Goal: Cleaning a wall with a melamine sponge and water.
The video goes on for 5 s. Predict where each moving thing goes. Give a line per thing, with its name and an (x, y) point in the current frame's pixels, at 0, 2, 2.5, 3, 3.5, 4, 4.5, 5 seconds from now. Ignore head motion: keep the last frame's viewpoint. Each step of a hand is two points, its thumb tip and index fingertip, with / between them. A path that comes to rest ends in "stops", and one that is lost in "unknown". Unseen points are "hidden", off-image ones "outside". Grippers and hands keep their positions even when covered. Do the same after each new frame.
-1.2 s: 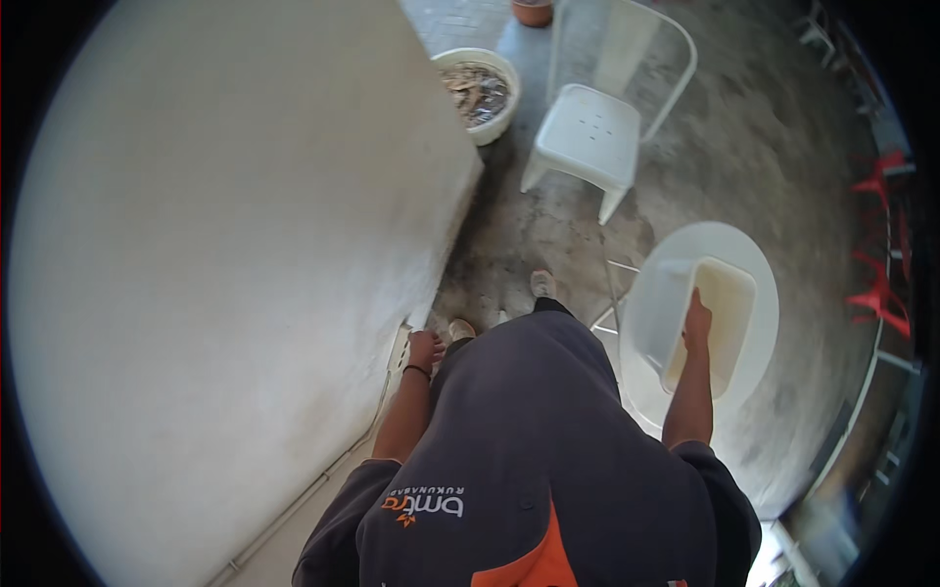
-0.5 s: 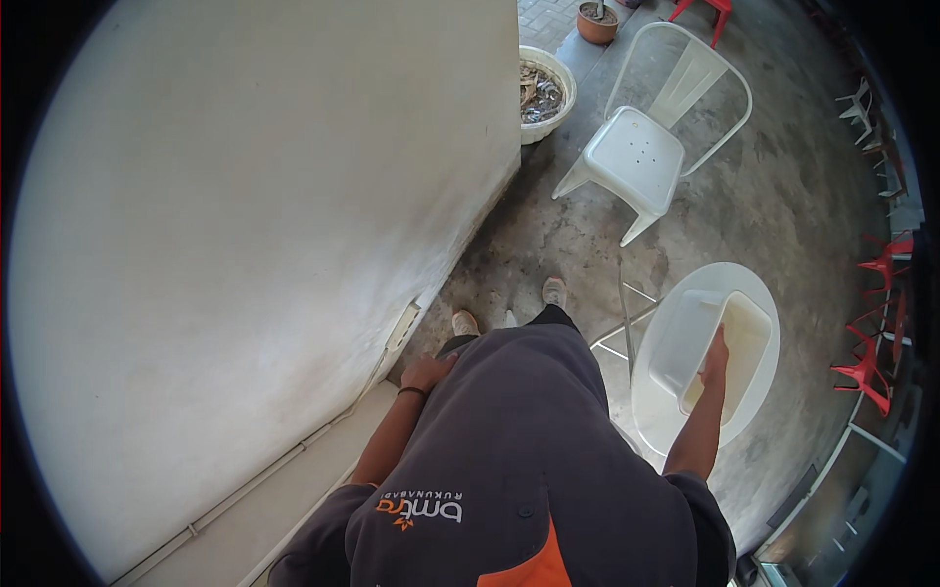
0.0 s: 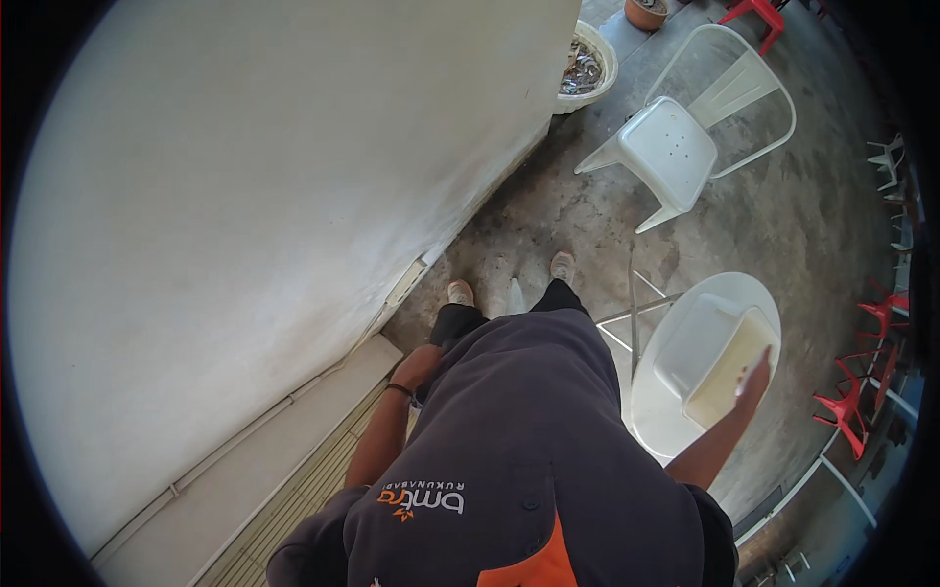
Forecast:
white melamine sponge: (743, 380) (588, 2) (416, 55) (508, 41) (557, 40) (560, 103) (501, 96) (539, 58)
left hand: (452, 352)/(442, 356) (177, 342)/(138, 366) (175, 342)/(139, 370) (174, 417)/(131, 413) (245, 379)/(201, 389) (301, 314)/(264, 339) (316, 280)/(290, 302) (318, 272)/(290, 291)
right hand: (767, 342)/(757, 349) outside (402, 77)/(414, 32) (553, 63)/(569, 60) (554, 34)/(579, 24) (556, 97)/(562, 96) (479, 108)/(502, 89) (522, 63)/(551, 48)

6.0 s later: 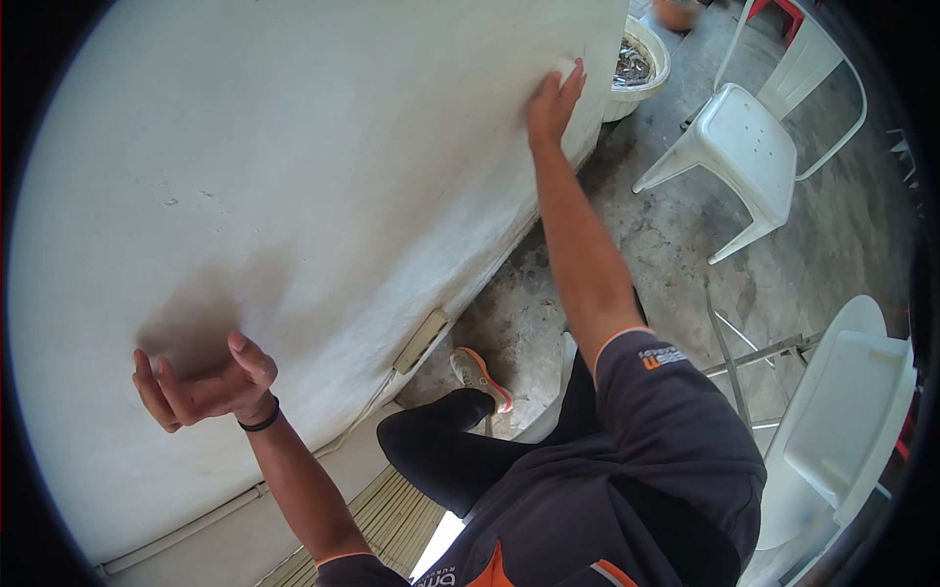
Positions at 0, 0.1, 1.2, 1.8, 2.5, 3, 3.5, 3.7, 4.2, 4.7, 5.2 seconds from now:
white melamine sponge: (564, 73) (536, 86) (340, 314) (247, 425) (143, 336) (288, 357) hidden hidden hidden (888, 420) (854, 371)
left hand: (229, 328)/(156, 355) (227, 330)/(155, 356) (230, 348)/(167, 367) (440, 465)/(412, 468) (432, 473)/(407, 479) (435, 451)/(405, 454) (534, 374)/(511, 348) (574, 373)/(558, 353) (563, 364)/(548, 360) (557, 363)/(544, 353) (551, 362)/(536, 351)
right hand: (554, 67)/(578, 60) (514, 94)/(544, 77) (346, 324)/(324, 305) (264, 414)/(239, 420) (155, 362)/(127, 320) (282, 360)/(250, 320) unknown

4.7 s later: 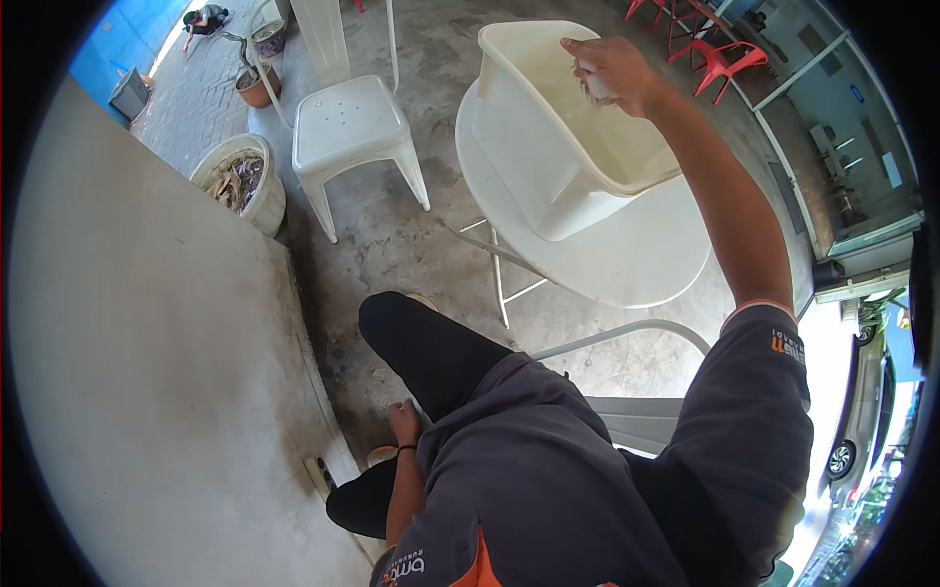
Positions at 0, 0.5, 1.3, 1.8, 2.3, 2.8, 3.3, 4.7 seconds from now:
white melamine sponge: (596, 81) (540, 115) (557, 83) (251, 61) outside outside hidden outside
left hand: (407, 396)/(398, 400) (403, 400)/(393, 405) (397, 405)/(388, 410) (399, 406)/(382, 411) (366, 487)/(352, 498) (396, 538)/(390, 557) stops
right hand: (561, 36)/(576, 62) (519, 112)/(528, 102) (539, 58)/(532, 70) (220, 82)/(236, 30) outside outside unknown

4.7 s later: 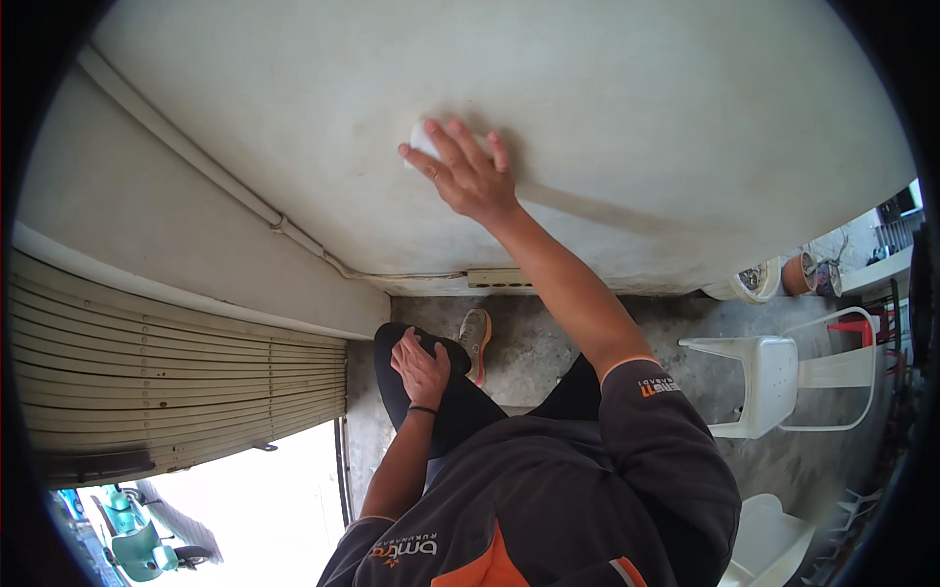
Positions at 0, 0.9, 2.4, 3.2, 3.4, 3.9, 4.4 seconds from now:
white melamine sponge: (429, 145) (793, 202) (772, 212) (683, 154) (735, 191) (796, 224) (800, 233)
left hand: (437, 343)/(413, 325) (435, 339)/(414, 320) (434, 335)/(415, 316) (437, 335)/(418, 316) (435, 335)/(414, 317) (436, 332)/(418, 313) (431, 330)/(418, 306)
right hand: (428, 156)/(404, 141) (791, 191)/(799, 201) (774, 207)/(786, 213) (668, 152)/(699, 141) (752, 193)/(757, 172) (809, 228)/(810, 229) (807, 233)/(811, 237)

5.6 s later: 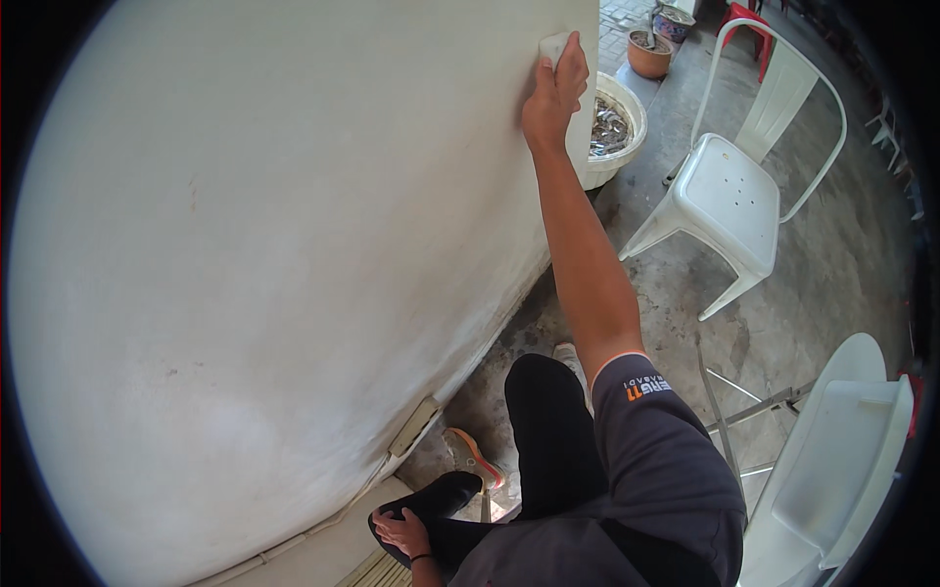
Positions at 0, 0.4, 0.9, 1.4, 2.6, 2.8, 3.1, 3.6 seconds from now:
white melamine sponge: (558, 53) (497, 92) (253, 347) (245, 240) (172, 515) (236, 529) (161, 538) (286, 518)
left hand: (405, 511)/(378, 507) (391, 522)/(365, 524) (395, 524)/(371, 528) (397, 517)/(374, 521) (401, 520)/(378, 526) (398, 521)/(376, 526) (398, 529)/(379, 534) (395, 529)/(378, 533)
right hand: (545, 60)/(575, 33) (480, 112)/(517, 63) (283, 345)/(255, 309) (239, 282)/(240, 203) (188, 519)/(161, 518) (249, 525)/(233, 538) (178, 534)/(161, 548) (295, 515)/(284, 525)

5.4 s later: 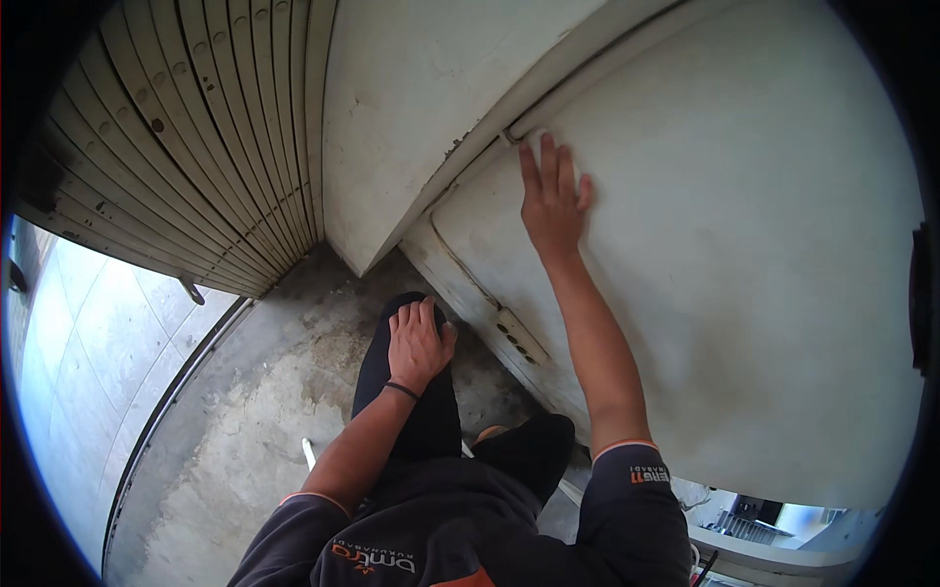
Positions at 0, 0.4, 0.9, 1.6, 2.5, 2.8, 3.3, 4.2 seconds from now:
white melamine sponge: (542, 150) (489, 193) (758, 10) (551, 288) outside outside outside outside
left hand: (443, 325)/(428, 298) (440, 321)/(424, 294) (434, 320)/(419, 294) (410, 310)/(398, 285) (502, 463)/(509, 448) (537, 534)/(550, 524) (530, 562)/(548, 554) (498, 550)/(517, 547)
right hand: (546, 171)/(530, 138) (491, 212)/(484, 184) (760, 5)/(795, 16) (585, 285)/(567, 248) outside outside outside outside

